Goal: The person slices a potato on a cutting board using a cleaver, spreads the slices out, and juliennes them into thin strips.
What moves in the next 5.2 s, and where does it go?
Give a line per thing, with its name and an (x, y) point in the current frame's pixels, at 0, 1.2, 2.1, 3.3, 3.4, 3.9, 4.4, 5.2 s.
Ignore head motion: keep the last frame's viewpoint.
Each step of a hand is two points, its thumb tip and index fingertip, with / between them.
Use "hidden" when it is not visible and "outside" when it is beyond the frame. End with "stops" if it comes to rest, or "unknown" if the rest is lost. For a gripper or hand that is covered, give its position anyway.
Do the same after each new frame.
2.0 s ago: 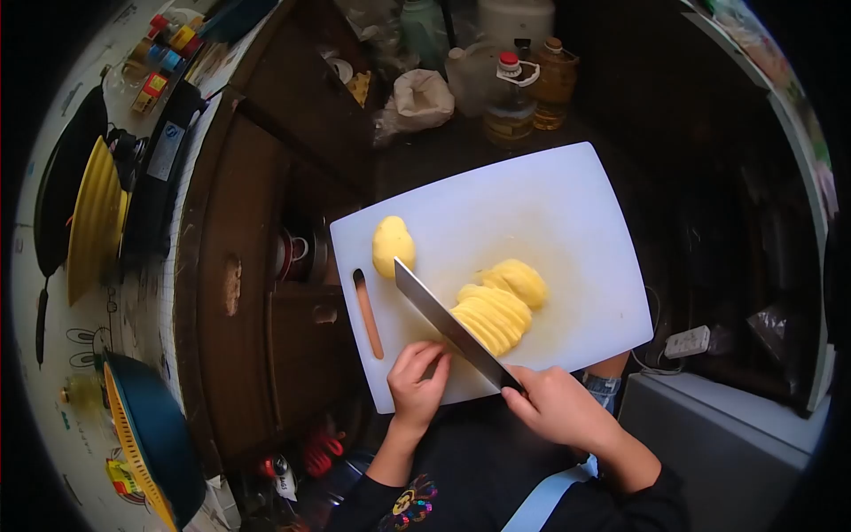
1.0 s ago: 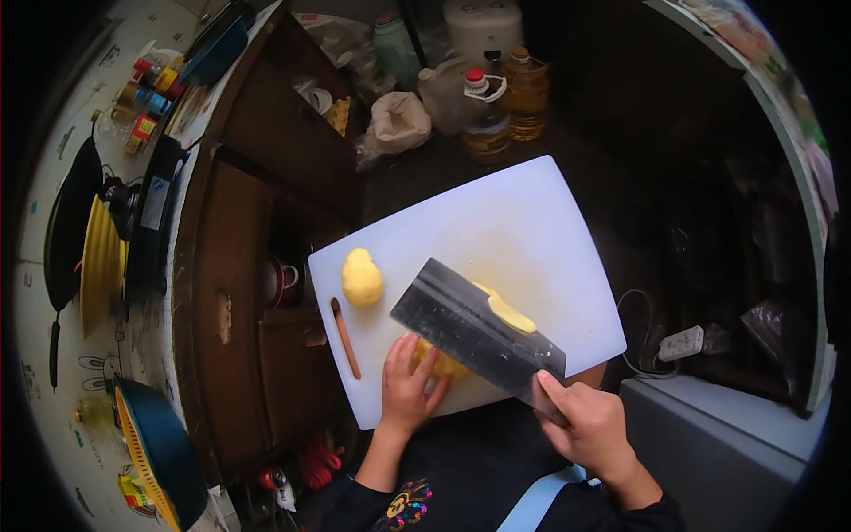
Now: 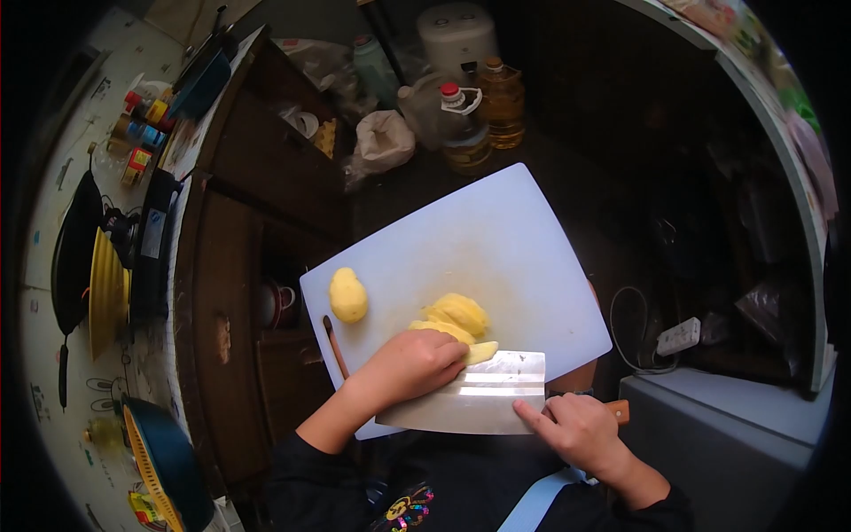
steel cleaver: (472, 395) (500, 303) (530, 262) (535, 253) (534, 253) (525, 253) (519, 254) (508, 259)
pile of potato slices: (449, 321) (449, 321) (449, 321) (465, 307) (471, 303) (468, 312) (459, 316) (449, 328)
single potato slice: (479, 352) (403, 339) (455, 313) hidden hidden hidden hidden hidden
left hand: (459, 369)/(462, 354) (383, 341)/(389, 336) (436, 312)/(438, 303) (467, 338)/(466, 297) (481, 344)/(479, 296) (482, 350)/(474, 306) (487, 336)/(472, 303) (478, 370)/(461, 314)
right hand: (548, 417)/(517, 401) (562, 388)/(560, 355) (558, 351)/(555, 336) (561, 337)/(559, 334) (558, 338)/(558, 332) (553, 336)/(558, 314) (549, 337)/(556, 312) (537, 345)/(544, 316)

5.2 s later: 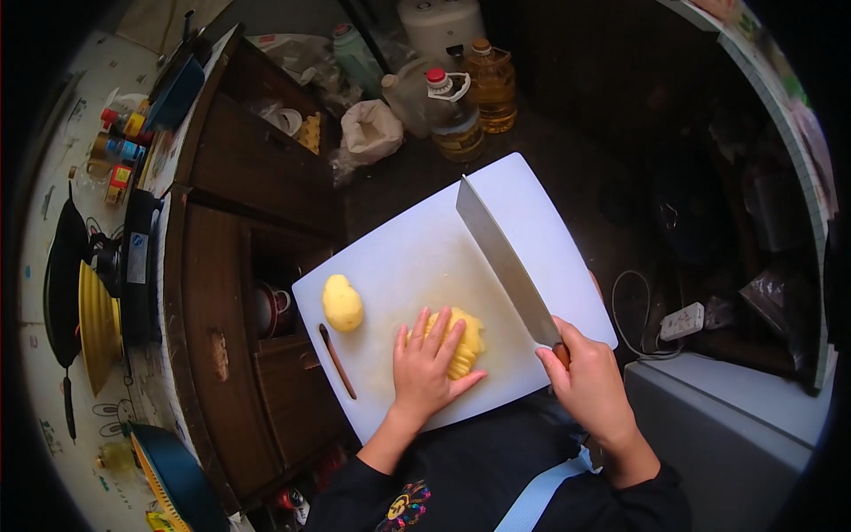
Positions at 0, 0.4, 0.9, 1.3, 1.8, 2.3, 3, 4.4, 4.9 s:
steel cleaver: (507, 262) (498, 265) (498, 267) (482, 281) (472, 346) (460, 329) (482, 349) (481, 346) (487, 351)
pile of potato slices: (447, 346) (444, 349) (446, 348) (445, 346) (434, 355) (430, 358) (437, 357) stops
left hand: (480, 374)/(459, 319) (462, 394)/(414, 340) (467, 393)/(452, 337) (456, 360)/(453, 338) (467, 340)/(461, 325) (465, 340)/(462, 322) (464, 335)/(457, 321) (455, 334)/(452, 321) (455, 336)/(452, 320)
right hand: (540, 353)/(547, 322) (532, 356)/(541, 325) (533, 356)/(539, 326) (531, 370)/(523, 320) (546, 423)/(525, 380) (522, 398)/(522, 357) (550, 422)/(548, 381) stops

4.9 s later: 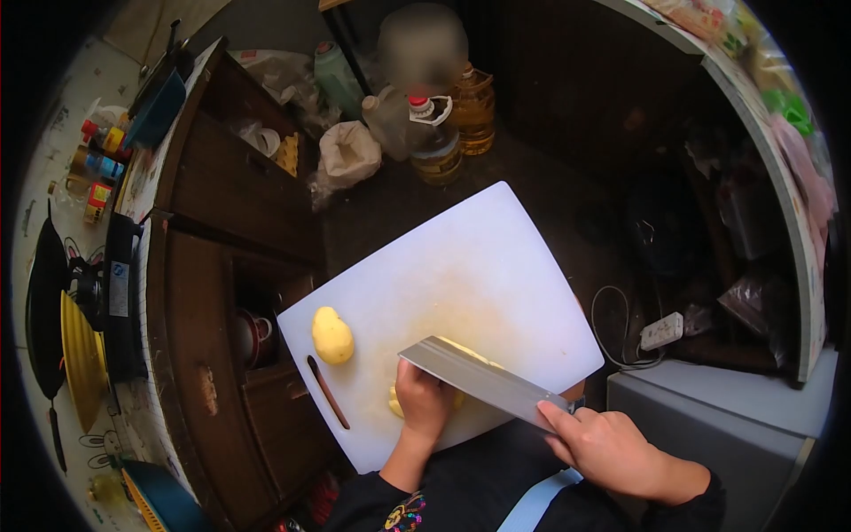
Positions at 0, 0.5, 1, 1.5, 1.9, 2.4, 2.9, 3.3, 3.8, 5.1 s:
steel cleaver: (483, 380) (434, 356) (468, 378) (475, 379) (428, 355) (460, 362) (474, 384) (447, 366) (436, 356) (440, 365)
bunch of thin potato strips: (468, 352) (435, 336) (458, 352) (466, 353) (428, 334) (458, 343) (467, 357) (445, 343) stops
right hand: (548, 443)/(546, 406) (502, 415)/(496, 381) (538, 440)/(535, 407) (540, 442)/(540, 405) (496, 417)/(490, 381) (529, 425)/(529, 391) (541, 448)/(543, 412) (511, 428)/(513, 392) (501, 417)/(510, 385) (506, 426)/(508, 390)

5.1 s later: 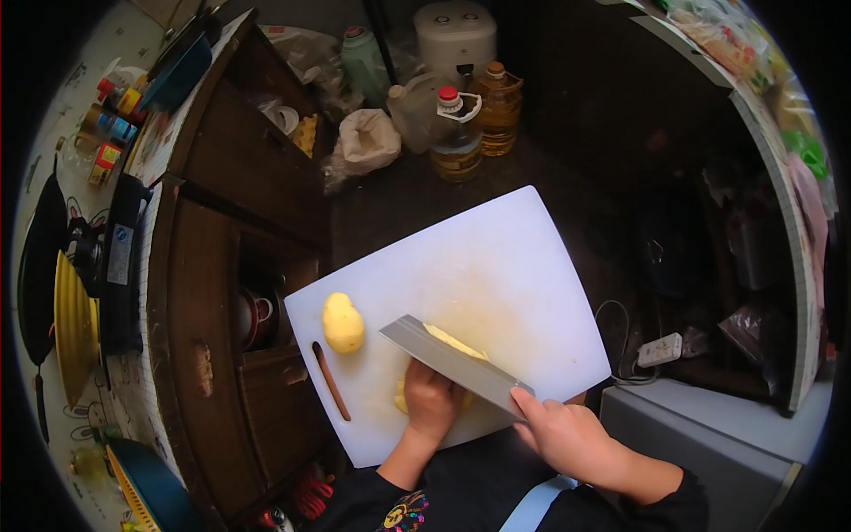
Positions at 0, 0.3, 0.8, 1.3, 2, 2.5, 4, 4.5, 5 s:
steel cleaver: (456, 363) (445, 358) (482, 362) (488, 390) (442, 359) (473, 368) (444, 363) (485, 385) (486, 394)
bunch of thin potato strips: (455, 342) (449, 339) (479, 344) (479, 362) (441, 338) (473, 353) (439, 342) (485, 370) (478, 370)
right hand: (517, 429)/(522, 393) (505, 420)/(510, 387) (541, 429)/(548, 405) (547, 459)/(556, 431) (502, 426)/(505, 389) (533, 436)/(540, 408) (504, 425)/(507, 389) (553, 455)/(557, 422) (546, 461)/(552, 427)

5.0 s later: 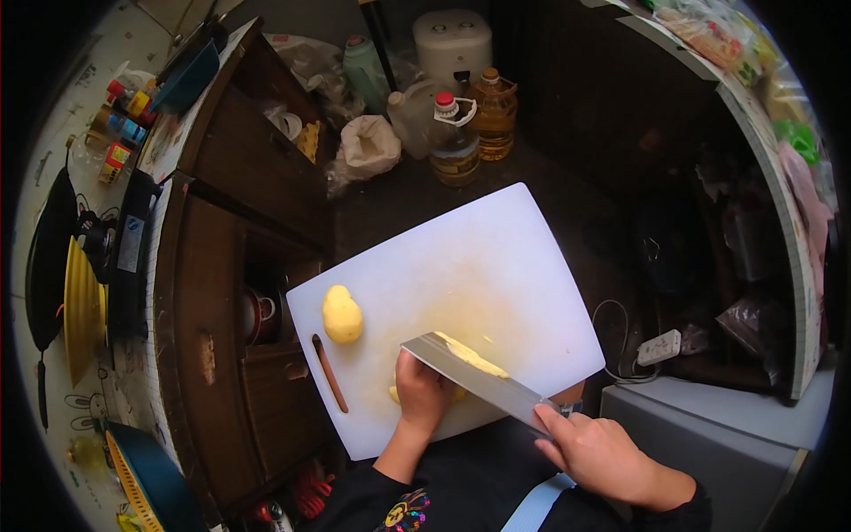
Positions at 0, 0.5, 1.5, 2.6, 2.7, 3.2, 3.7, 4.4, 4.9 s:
steel cleaver: (479, 379) (444, 354) (474, 377) (470, 347) (480, 348) (493, 334) (499, 335) (495, 336) (489, 338)
bunch of thin potato strips: (471, 355) (440, 334) (467, 354) (462, 320) (470, 312) (470, 298) (475, 279) stops
left hand: (449, 361)/(444, 345) (450, 363)/(444, 344) (446, 364)/(445, 349) (416, 359)/(416, 353) (369, 360)/(371, 355) (468, 344)/(475, 331) (476, 306)/(482, 298) (491, 313)/(501, 300) (468, 309)/(477, 306)
right hand: (539, 447)/(544, 412) (505, 418)/(507, 381) (536, 443)/(540, 407) (530, 413)/(532, 382) (542, 411)/(542, 380) (552, 372)/(540, 358) (553, 370)/(542, 354) (545, 375)/(539, 355) (547, 376)/(539, 356)

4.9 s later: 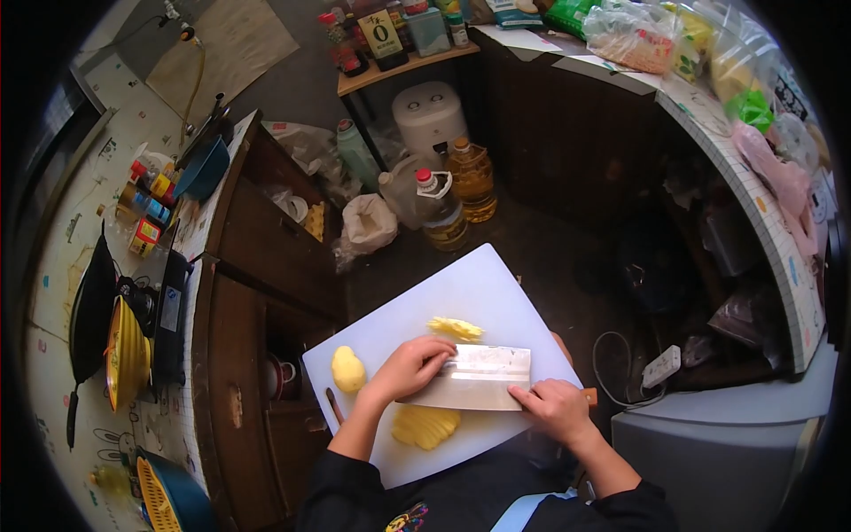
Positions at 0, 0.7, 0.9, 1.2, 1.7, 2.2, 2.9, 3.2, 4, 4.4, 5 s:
steel cleaver: (467, 378) (465, 376) (466, 382) (444, 399) (448, 413) (444, 409) (417, 391) (435, 394) (442, 406) (416, 390) (436, 396)
left hand: (443, 355)/(452, 352) (423, 337)/(434, 327) (366, 368)/(365, 356) (422, 407)/(420, 400) (433, 407)/(431, 393) stops
right hand: (523, 405)/(511, 388) (525, 407)/(515, 388) (534, 421)/(522, 395) (510, 452)/(504, 425) (504, 468)/(503, 440) (499, 463)/(499, 435) (470, 441)/(470, 412) (488, 451)/(489, 422) (493, 461)/(494, 431) (465, 442)/(464, 413) (491, 450)/(494, 426)

